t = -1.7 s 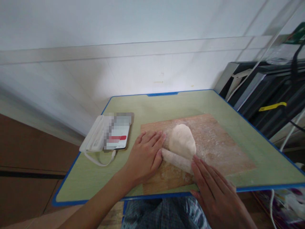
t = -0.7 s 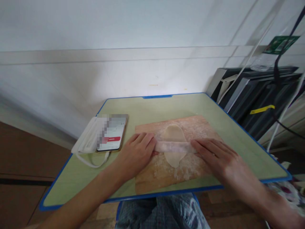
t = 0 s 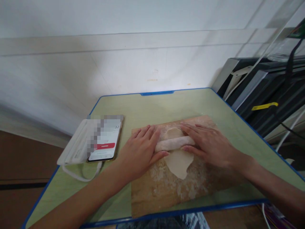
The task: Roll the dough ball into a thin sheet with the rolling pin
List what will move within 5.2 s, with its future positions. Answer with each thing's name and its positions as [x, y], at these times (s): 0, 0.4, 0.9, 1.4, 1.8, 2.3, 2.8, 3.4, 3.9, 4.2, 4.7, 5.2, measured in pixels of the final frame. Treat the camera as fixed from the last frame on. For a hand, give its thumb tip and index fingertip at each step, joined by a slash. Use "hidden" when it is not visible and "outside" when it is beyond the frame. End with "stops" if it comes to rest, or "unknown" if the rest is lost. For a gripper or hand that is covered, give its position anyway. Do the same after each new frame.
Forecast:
wooden rolling pin: [173, 144] [169, 138] [166, 134] [165, 130] [163, 127] [162, 122] [164, 123] [168, 133] [166, 124] [166, 119] [164, 115] [180, 113]
piece of white dough: [177, 153] [177, 151] [177, 150] [177, 148] [175, 146] [175, 144] [175, 144] [177, 148] [175, 147] stops
left hand: [168, 153]/[162, 132] [165, 144]/[158, 126] [162, 134]/[156, 122] [156, 122]/[151, 122] [152, 115]/[146, 119] [149, 109]/[143, 115] [150, 116]/[147, 119] [160, 140]/[150, 126] [156, 122]/[152, 122] [156, 115]/[151, 115] [160, 118]/[153, 118] [165, 117]/[167, 111]
right hand: [183, 145]/[179, 128] [177, 135]/[174, 122] [172, 126]/[168, 119] [168, 118]/[165, 111] [166, 112]/[164, 106] [165, 105]/[167, 101] [169, 111]/[169, 106] [182, 121]/[176, 113] [174, 113]/[170, 110] [168, 110]/[168, 105] [171, 110]/[169, 111] [186, 116]/[182, 116]

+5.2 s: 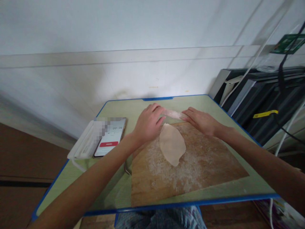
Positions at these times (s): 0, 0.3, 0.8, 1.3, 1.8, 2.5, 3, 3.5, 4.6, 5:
wooden rolling pin: [178, 115] [195, 120] [199, 120] [201, 120] [201, 121] [173, 137] [171, 143] [170, 138] [167, 130] [167, 127]
left hand: [164, 118]/[166, 114] [166, 126]/[169, 128] [169, 124]/[165, 131] [171, 124]/[167, 128] [164, 140]/[160, 138] [154, 136]/[151, 133] [163, 141]/[160, 134] [164, 132]/[159, 131] [155, 119]/[149, 126] [155, 117]/[150, 122]
right hand: [183, 118]/[181, 119] [199, 120]/[201, 129] [204, 120]/[208, 130] [205, 120]/[207, 130] [203, 120]/[207, 130] [181, 145]/[175, 137] [179, 150]/[176, 131] [175, 139]/[170, 126] [170, 120]/[179, 127] [170, 117]/[179, 126]

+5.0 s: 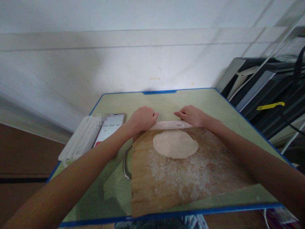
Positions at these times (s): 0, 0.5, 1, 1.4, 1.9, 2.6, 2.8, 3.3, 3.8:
wooden rolling pin: [169, 125] [172, 127] [174, 135] [175, 142] [176, 149] [177, 160] [177, 162] [176, 159] [177, 157]
left hand: [157, 113]/[151, 119] [161, 119]/[154, 125] [163, 133]/[159, 133] [165, 147]/[160, 131] [164, 164]/[159, 139] [160, 185]/[160, 155] [159, 190]/[159, 160] [155, 165]/[145, 163] [159, 167]/[157, 153]
right hand: [173, 113]/[182, 123] [180, 120]/[179, 122] [186, 129]/[181, 125] [189, 142]/[185, 129] [189, 161]/[188, 142] [190, 185]/[194, 157] [192, 189]/[194, 160] [199, 161]/[201, 157] [195, 154]/[180, 131]

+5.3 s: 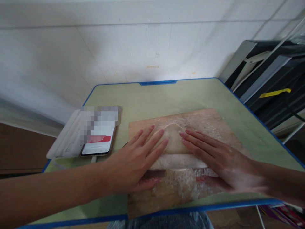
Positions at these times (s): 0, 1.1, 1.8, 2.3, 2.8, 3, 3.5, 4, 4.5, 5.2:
wooden rolling pin: [176, 161] [178, 169] [179, 177] [171, 152] [171, 144] [171, 145] [172, 158] [176, 164] [181, 150] [177, 143]
piece of white dough: [174, 146] [174, 147] [173, 150] [171, 142] [172, 139] [173, 139] [170, 140] [172, 142] [174, 141] [173, 139]
left hand: [157, 178]/[170, 142] [161, 204]/[168, 155] [168, 221]/[171, 170] [164, 159]/[162, 130] [159, 141]/[158, 123] [161, 147]/[159, 124] [172, 188]/[168, 142] [163, 179]/[167, 151] [158, 146]/[160, 138] [172, 150]/[161, 126]
right hand: [196, 174]/[182, 142] [197, 189]/[183, 158] [194, 204]/[182, 164] [182, 149]/[168, 128] [172, 125]/[162, 110] [175, 130]/[165, 110] [182, 152]/[171, 122] [189, 166]/[182, 129] [197, 160]/[197, 148] [198, 154]/[196, 145]

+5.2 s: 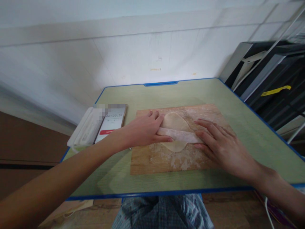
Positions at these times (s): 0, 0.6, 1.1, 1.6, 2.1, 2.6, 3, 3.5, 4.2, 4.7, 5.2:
wooden rolling pin: [177, 135] [173, 147] [174, 155] [174, 165] [172, 151] [174, 132] [175, 132] [178, 141] [184, 151] [176, 139] [179, 142]
left hand: [172, 141]/[163, 121] [174, 118]/[170, 118] [173, 118]/[170, 117] unknown
right hand: [196, 144]/[195, 137] [201, 145]/[195, 139] [205, 147]/[196, 143] [208, 150]/[201, 146] [203, 145]/[199, 139] [191, 123]/[182, 115] [184, 118]/[177, 110] [194, 127]/[185, 114] [207, 149]/[195, 130] [187, 124]/[178, 112] [187, 121]/[178, 111]

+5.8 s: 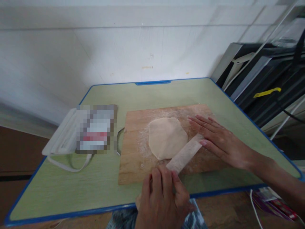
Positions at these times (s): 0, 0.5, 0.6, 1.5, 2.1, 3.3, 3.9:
wooden rolling pin: [184, 157] [168, 140] [167, 138] [174, 156] [169, 150] [173, 155] [175, 160]
left hand: [180, 194]/[176, 174] [164, 153]/[150, 136] [157, 144]/[148, 129] [172, 177]/[157, 139] [169, 162]/[150, 130] [175, 173]/[151, 137] [176, 191]/[149, 141]
right hand: [198, 141]/[188, 122] [167, 117]/[163, 106] [168, 117]/[164, 106] [192, 152]/[183, 131] [182, 137]/[175, 116] [190, 155]/[179, 130] [191, 169]/[188, 138]

